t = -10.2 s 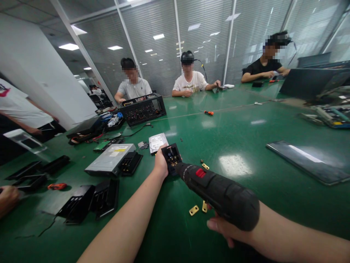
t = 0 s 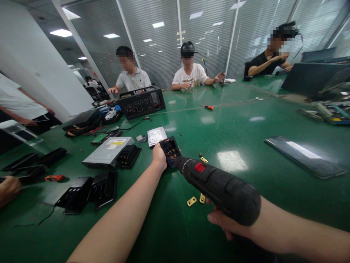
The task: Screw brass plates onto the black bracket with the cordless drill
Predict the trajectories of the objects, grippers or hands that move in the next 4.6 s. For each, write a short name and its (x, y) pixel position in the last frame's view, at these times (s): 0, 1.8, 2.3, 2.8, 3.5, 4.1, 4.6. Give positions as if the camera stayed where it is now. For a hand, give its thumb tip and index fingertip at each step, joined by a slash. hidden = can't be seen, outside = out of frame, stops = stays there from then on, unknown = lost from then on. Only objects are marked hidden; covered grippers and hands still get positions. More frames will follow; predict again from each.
black cordless drill: (222, 189) (218, 188) (215, 185) (216, 186) (214, 184) (219, 192) (221, 196)
right hand: (206, 221)/(198, 202) (205, 222)/(216, 220) (206, 219)/(209, 207) (206, 223)/(209, 207) (201, 233)/(208, 219) (203, 242)/(213, 223) (208, 238)/(190, 217)

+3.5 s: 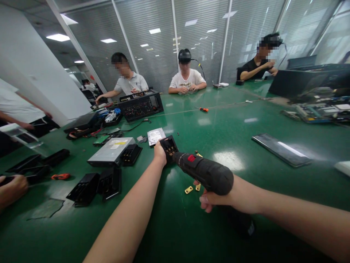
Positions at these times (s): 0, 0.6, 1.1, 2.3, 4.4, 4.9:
black cordless drill: (206, 172) (210, 178) (213, 184) (213, 179) hidden hidden
right hand: (195, 208)/(202, 200) (197, 215)/(205, 201) (202, 217)/(188, 202) (200, 217)/(190, 196) unknown

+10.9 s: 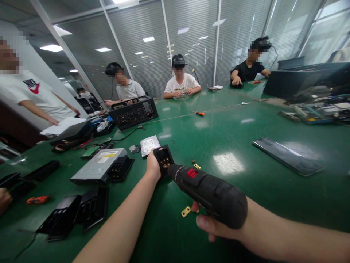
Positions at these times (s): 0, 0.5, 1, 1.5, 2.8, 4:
black cordless drill: (211, 193) (212, 186) (212, 180) (211, 183) (212, 190) (211, 191)
right hand: (190, 239)/(183, 192) (184, 215)/(181, 178) (192, 207)/(196, 206) (187, 209)/(190, 201) (197, 222)/(184, 196) (192, 225)/(189, 183)

